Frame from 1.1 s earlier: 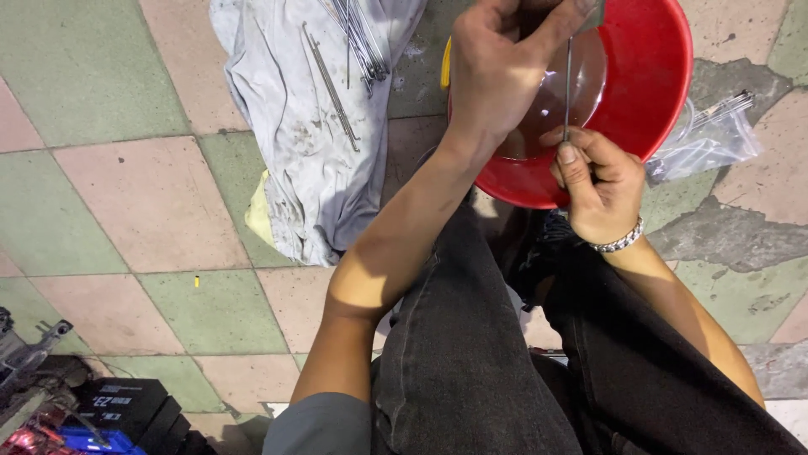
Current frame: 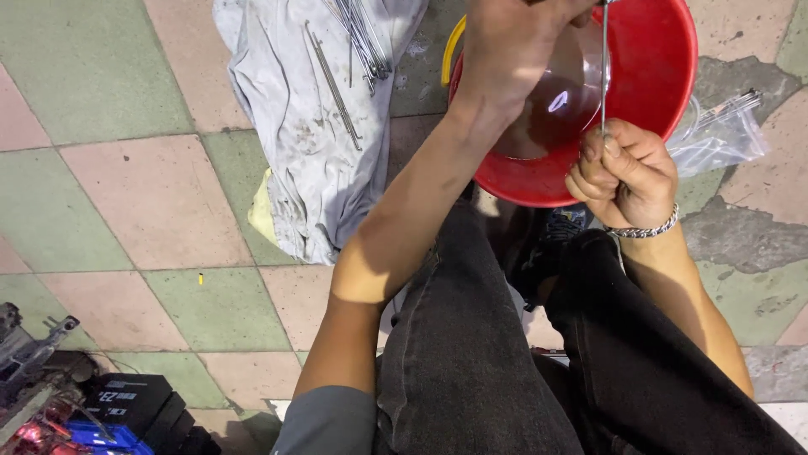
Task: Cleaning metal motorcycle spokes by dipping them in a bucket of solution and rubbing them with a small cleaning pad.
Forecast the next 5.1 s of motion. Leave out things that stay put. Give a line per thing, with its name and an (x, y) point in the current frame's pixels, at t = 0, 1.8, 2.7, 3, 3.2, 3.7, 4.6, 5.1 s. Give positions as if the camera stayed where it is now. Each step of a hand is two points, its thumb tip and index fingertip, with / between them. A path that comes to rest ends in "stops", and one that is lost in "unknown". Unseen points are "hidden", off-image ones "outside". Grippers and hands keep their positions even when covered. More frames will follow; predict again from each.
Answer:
thin metal spoke: (603, 101) (589, 90) (580, 87) (596, 87) (580, 79) (571, 82) (602, 99) (579, 103)
small dark cleaning pad: hidden hidden hidden (612, 76) hidden hidden (630, 18) (584, 17)
right hand: (604, 148)/(598, 164) (587, 134)/(580, 123) (576, 148)/(559, 151) (593, 129)/(586, 138) (584, 136)/(577, 126) (576, 139)/(566, 131) (601, 145)/(585, 160) (552, 151)/(568, 143)

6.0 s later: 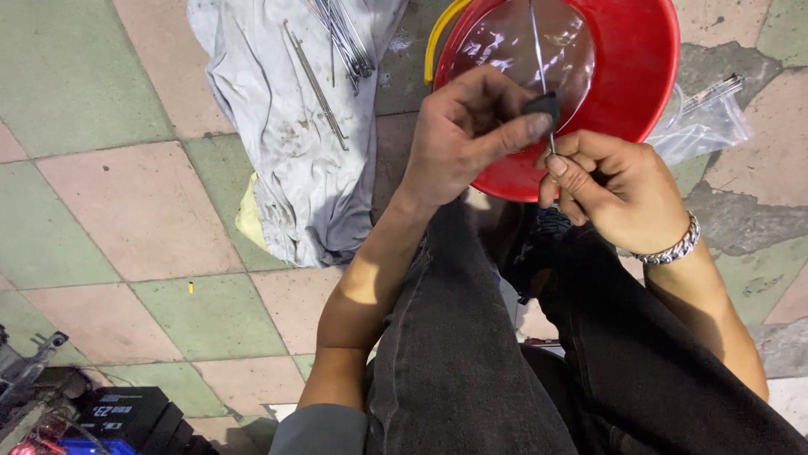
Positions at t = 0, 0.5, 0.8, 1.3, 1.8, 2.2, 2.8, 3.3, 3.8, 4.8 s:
thin metal spoke: (544, 88) (550, 86) (547, 83) (535, 138) (564, 134) (576, 130) (583, 126) (581, 126) (583, 124) (565, 131)
small dark cleaning pad: (543, 111) (541, 112) (543, 106) (511, 89) (547, 107) (559, 116) (547, 104) (556, 102) (562, 77) (551, 89)
left hand: (538, 128)/(520, 115) (547, 123)/(528, 87) (544, 114)/(510, 103) (512, 86)/(500, 62) (546, 107)/(531, 97) (554, 113)/(545, 103) (548, 100)/(537, 99) (549, 97)/(533, 92) (551, 79)/(527, 83) (546, 94)/(527, 84)
right hand: (549, 163)/(546, 178) (552, 172)/(540, 181) (552, 174)/(540, 190) (544, 180)/(538, 191) (558, 146)/(553, 139) (572, 139)/(567, 138) (584, 132)/(584, 123) (579, 133)/(575, 127) (582, 131)/(574, 129) (569, 152)/(553, 156)

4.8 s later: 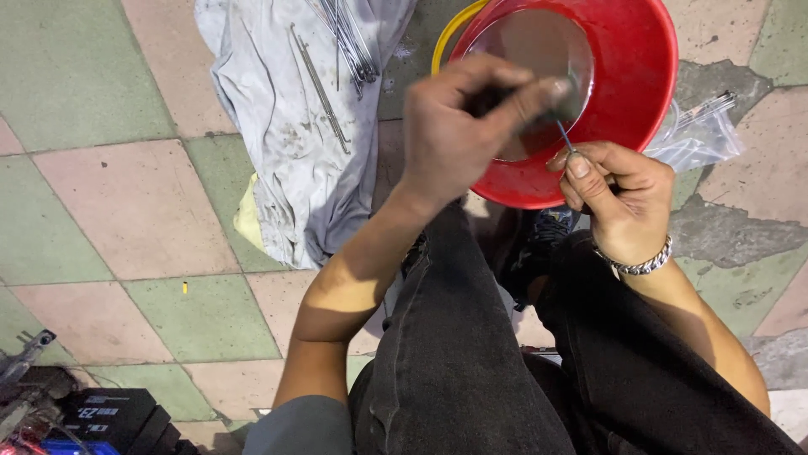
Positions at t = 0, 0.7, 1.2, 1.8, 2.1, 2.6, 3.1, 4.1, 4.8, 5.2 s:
thin metal spoke: (567, 140) (569, 137) (563, 141) (558, 146) (563, 146) (562, 137) (540, 110) (556, 102) (544, 105) (535, 114)
small dark cleaning pad: (558, 99) (566, 88) (561, 109) (558, 114) (566, 123) (554, 100) (541, 87) (576, 124) (554, 99) (521, 46)
left hand: (553, 103)/(534, 93) (562, 99)/(537, 94) (559, 111)/(536, 106) (559, 113)/(535, 110) (564, 121)/(541, 120) (554, 105)/(533, 108) (537, 93)/(522, 91) (570, 123)/(561, 111) (552, 111)/(540, 104) (524, 61)/(516, 60)
right hand: (571, 160)/(555, 164) (571, 159)/(558, 165) (569, 163)/(550, 167) (563, 167)/(545, 181) (564, 163)/(549, 171) (561, 158)/(551, 154) (564, 157)/(549, 157) (574, 168)/(556, 187) (568, 166)/(550, 189) (563, 171)/(554, 201)

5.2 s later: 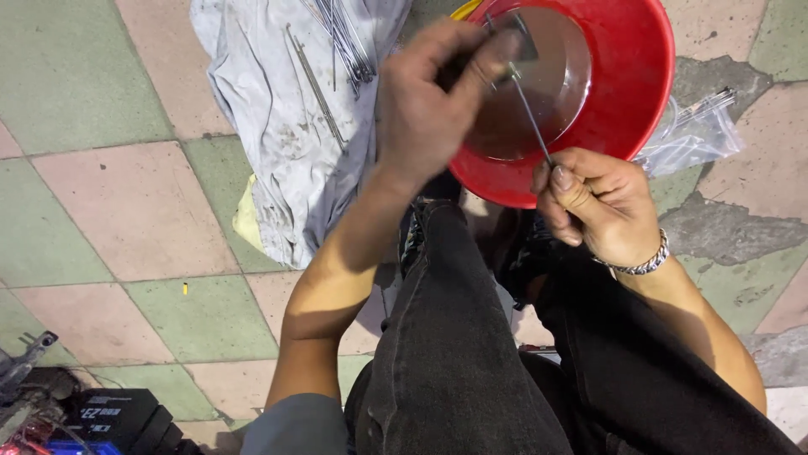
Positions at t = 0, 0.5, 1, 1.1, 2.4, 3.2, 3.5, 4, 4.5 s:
thin metal spoke: (529, 114) (526, 124) (533, 110) (537, 117) (508, 123) (543, 160) (550, 172) (552, 77) (562, 124)
small dark cleaning pad: (513, 45) (518, 76) (554, 133) (536, 88) (483, 57) (517, 157) (534, 165) (558, 105) (571, 70)
left hand: (515, 61)/(509, 60) (524, 92)/(512, 84) (546, 126)/(530, 122) (526, 97)/(508, 92) (482, 77)/(482, 76) (531, 141)/(521, 128) (522, 152)/(523, 151) (555, 122)/(540, 115) (571, 85)/(553, 86)
right hand: (558, 171)/(549, 201) (549, 172)/(539, 183) (556, 162)/(548, 180) (559, 162)/(556, 179) (547, 181)/(529, 194) (566, 174)/(547, 192) (584, 161)/(561, 193) (535, 162)/(535, 179) (557, 158)/(566, 175)

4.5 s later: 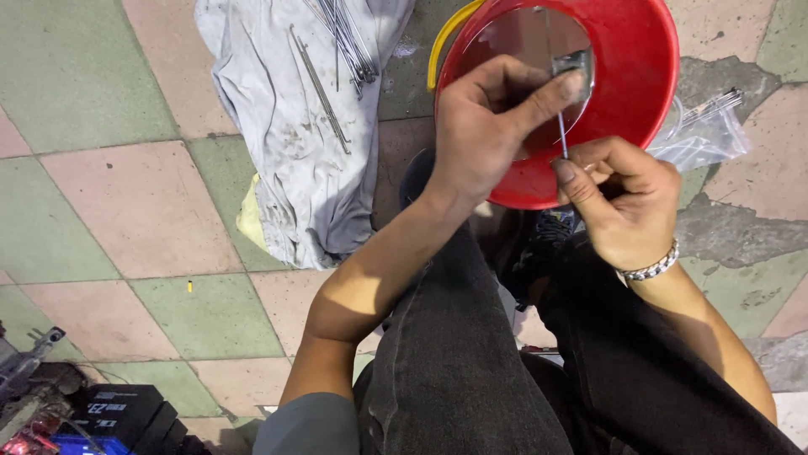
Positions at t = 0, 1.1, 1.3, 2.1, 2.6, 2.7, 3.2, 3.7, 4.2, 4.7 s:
small dark cleaning pad: (571, 73) (558, 27) (572, 55) (559, 54) (555, 37) (558, 63) (567, 73) (565, 70) (533, 59) (508, 63)
left hand: (570, 88)/(553, 89) (561, 48)/(545, 57) (566, 54)/(551, 61) (559, 62)/(539, 74) (554, 48)/(533, 62) (557, 70)/(535, 84) (562, 81)/(543, 89) (563, 70)/(539, 82) (546, 68)/(528, 25) (538, 75)/(507, 63)
right hand: (557, 160)/(566, 178) (561, 154)/(577, 189) (559, 156)/(578, 185) (556, 163)/(570, 182) (550, 163)/(570, 193) (555, 160)/(575, 192) (559, 160)/(584, 188) (558, 162)/(575, 185) (578, 184)/(581, 183) (571, 186)/(551, 164)

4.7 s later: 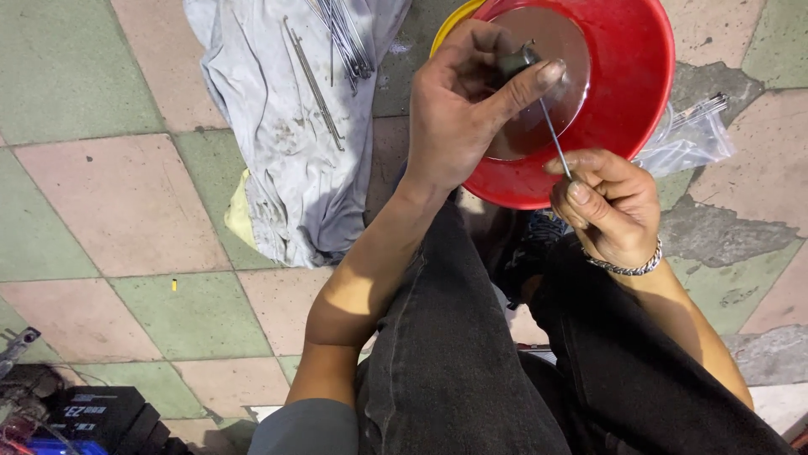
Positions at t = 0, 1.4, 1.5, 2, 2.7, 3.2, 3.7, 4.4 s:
thin metal spoke: (555, 139) (570, 152) (566, 145) (568, 150) (558, 144) stops
small dark cleaning pad: (518, 63) (558, 137) (540, 97) (558, 135) (516, 84) (522, 98) (532, 118) (518, 95)
left hand: (548, 77)/(516, 64) (564, 117)/(544, 128) (551, 94)/(527, 112) (565, 114)/(545, 127) (535, 85)/(519, 93) (538, 95)/(515, 117) (541, 111)/(532, 120) (525, 92)/(514, 95)
right hand: (573, 188)/(553, 165) (580, 174)/(566, 184) (579, 174)/(564, 183) (580, 173)/(565, 184) (570, 174)/(559, 184) (565, 174)/(560, 179) (566, 174)/(556, 182) (574, 177)/(555, 190)

